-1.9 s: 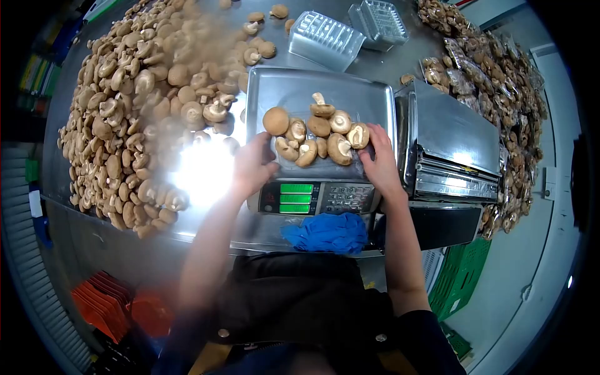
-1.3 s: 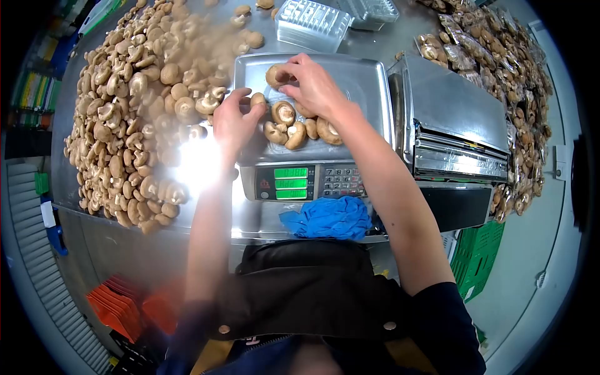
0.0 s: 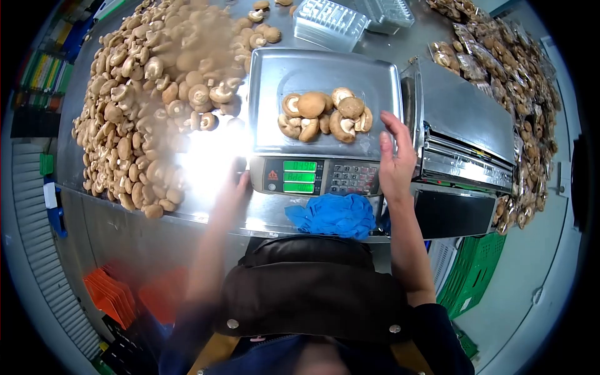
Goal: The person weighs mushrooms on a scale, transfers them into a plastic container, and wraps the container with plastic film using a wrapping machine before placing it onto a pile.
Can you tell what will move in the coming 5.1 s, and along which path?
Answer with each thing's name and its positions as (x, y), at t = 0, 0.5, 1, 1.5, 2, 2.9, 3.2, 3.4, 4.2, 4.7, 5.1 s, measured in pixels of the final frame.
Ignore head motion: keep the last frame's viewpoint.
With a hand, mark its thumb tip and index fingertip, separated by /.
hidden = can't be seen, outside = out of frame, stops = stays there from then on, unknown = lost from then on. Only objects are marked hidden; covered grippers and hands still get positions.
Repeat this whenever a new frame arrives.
clear plastic tray of mushrooms: (325, 116) (325, 116) (335, 117) (358, 109) (491, 131) (503, 136) (503, 136) (494, 130) (462, 219) (385, 253) hidden
sheet of clear plastic film: hidden hidden hidden hidden hidden (493, 173) (541, 147) (486, 121) (470, 215) (392, 253) hidden
round brown mushroom: (311, 104) (313, 102) (314, 99) (337, 95) (491, 116) (506, 122) (506, 122) (487, 113) (455, 210) hidden hidden
left hand: (245, 174)/(238, 155) (318, 127)/(328, 96) (277, 98)/(263, 82) (305, 100)/(292, 86) (484, 112)/(466, 102) (463, 172)/(470, 170) (526, 100)/(524, 100) (476, 107)/(470, 91) (453, 194)/(446, 200) (348, 236)/(339, 244) (440, 268)/(436, 256)
right hand: (383, 132)/(385, 118) (381, 139)/(382, 124) (375, 116)/(391, 106) (367, 108)/(401, 87) (501, 129)/(508, 120) (512, 186)/(512, 181) (560, 153)/(558, 144) (503, 116)/(501, 110) (487, 207)/(482, 212) (413, 244)/(412, 247) (403, 228)/(400, 227)

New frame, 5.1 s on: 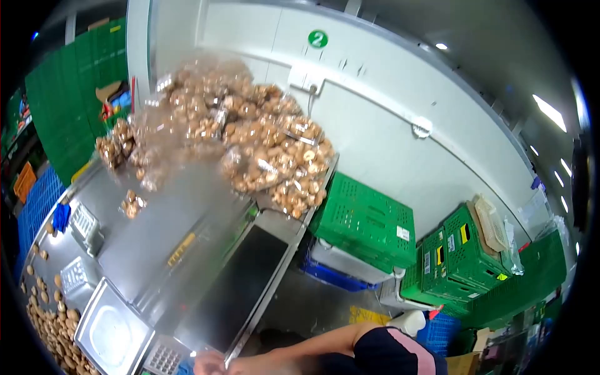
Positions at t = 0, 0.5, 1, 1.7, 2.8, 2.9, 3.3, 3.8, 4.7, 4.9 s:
left hand: (219, 366)/(218, 358) (294, 363)/(287, 341) (252, 338)/(258, 330) (200, 330)/(208, 330) outside outside (103, 367)/(93, 357) (97, 361)/(92, 358) unknown
right hand: (235, 337)/(238, 336) (250, 338)/(244, 332) (241, 341)/(232, 343) (315, 135)/(319, 141) (199, 225)/(195, 213) (149, 260)/(143, 250) (66, 322)/(70, 321) (66, 334)/(78, 332) unknown

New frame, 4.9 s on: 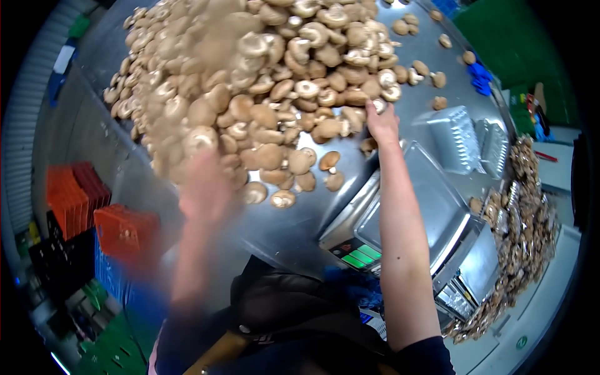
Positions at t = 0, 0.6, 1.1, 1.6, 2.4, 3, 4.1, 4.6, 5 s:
steel film wrapping machine: (466, 277) (466, 277) (466, 277) (466, 277) (466, 277) (444, 285) (455, 288) stops
left hand: (226, 176)/(222, 161) (200, 172)/(182, 163) (202, 181)/(178, 171) (204, 182)/(179, 171) (398, 316)/(408, 295) (407, 304)/(407, 277) (339, 272)/(334, 285) (272, 245)/(255, 215) (275, 224)/(245, 194)
right hand: (367, 102)/(392, 102) (295, 147)/(322, 117) (453, 234)/(454, 239) (448, 226)/(449, 233) (441, 335)/(441, 337) (444, 327)/(439, 326) (469, 253)/(463, 256) (459, 157)/(475, 137) (457, 157)/(478, 138)

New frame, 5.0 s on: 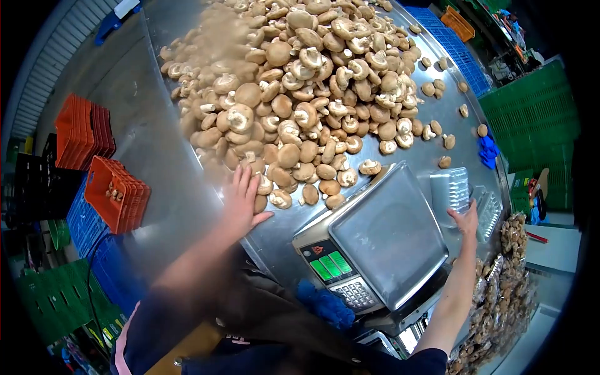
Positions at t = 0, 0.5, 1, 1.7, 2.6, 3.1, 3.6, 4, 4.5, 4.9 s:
clear plastic tray for mushrooms: hidden (454, 196) (306, 262) (262, 232) (282, 175) (326, 182) (393, 249) (395, 255) stops
left hand: (272, 216)/(258, 176) (230, 212)/(217, 188) (259, 249)/(266, 249) (235, 229)/(240, 236) (257, 172)/(259, 172) (295, 179)/(298, 179) (375, 242)/(371, 241) (397, 265)/(418, 245) (319, 200)/(322, 175) (302, 241)/(309, 225)
right hand: (450, 210)/(472, 198) (458, 210)/(475, 201) (330, 249)/(329, 232) (292, 251)/(306, 235) (304, 207)/(319, 187) (348, 237)/(369, 212) (396, 284)/(412, 275) (404, 292)/(414, 281) (403, 281)/(435, 278) (282, 264)/(317, 244)

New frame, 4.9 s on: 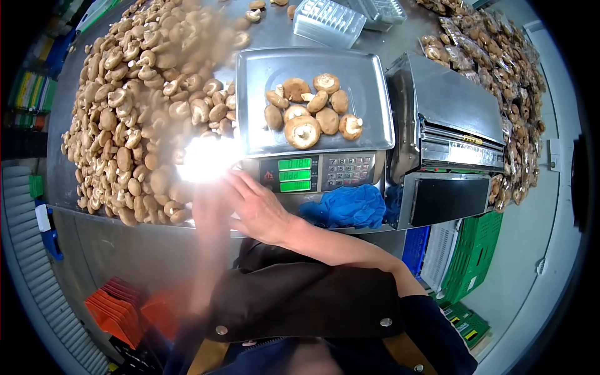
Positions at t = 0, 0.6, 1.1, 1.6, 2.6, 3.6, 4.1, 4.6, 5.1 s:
brown mushroom with white stem: (351, 127) (351, 127) (272, 172) hidden hidden hidden hidden hidden hidden
left hand: (216, 190)/(215, 175) (271, 152)/(252, 120) (253, 155)/(268, 143) (226, 154)/(215, 140) (293, 117)/(283, 97) (300, 99)/(283, 80) (311, 153)/(297, 134) (273, 120)/(269, 109) (276, 128)/(275, 102)
right hand: (224, 221)/(215, 181) (351, 142)/(364, 109) (283, 189)/(286, 144) (297, 152)/(301, 116) (343, 133)/(359, 110) (311, 113)/(308, 85) (303, 78)/(304, 68) (340, 98)/(337, 84) (327, 113)/(331, 86)

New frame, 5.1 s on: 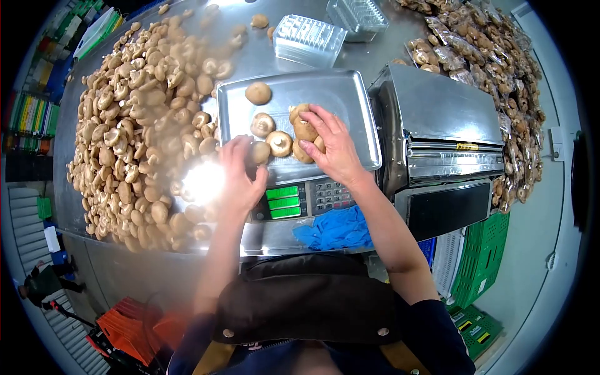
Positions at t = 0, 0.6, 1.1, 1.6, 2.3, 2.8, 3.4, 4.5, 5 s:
clear plastic tray for mushrooms: (292, 138) (292, 138) (292, 138) (295, 140) (448, 123) (474, 118) (476, 119) (469, 206) (446, 235)
sheet of clear plastic film: hidden hidden hidden hidden hidden (467, 163) (472, 164) (468, 193) (445, 233)
left hand: (256, 163)/(251, 138) (269, 98)/(265, 84) (290, 129)/(287, 112) (247, 144)/(246, 131) (427, 132)/(408, 108) (465, 124)/(448, 109) (450, 167)/(461, 160) (455, 182)/(445, 190) (422, 211)/(419, 232)
right hand: (303, 144)/(305, 115) (303, 143)/(305, 116) (311, 130)/(311, 108) (325, 146)/(341, 118) (466, 128)/(470, 107) (491, 122)/(488, 108) (500, 162)/(498, 157) (494, 188)/(492, 194) (476, 212)/(476, 224)

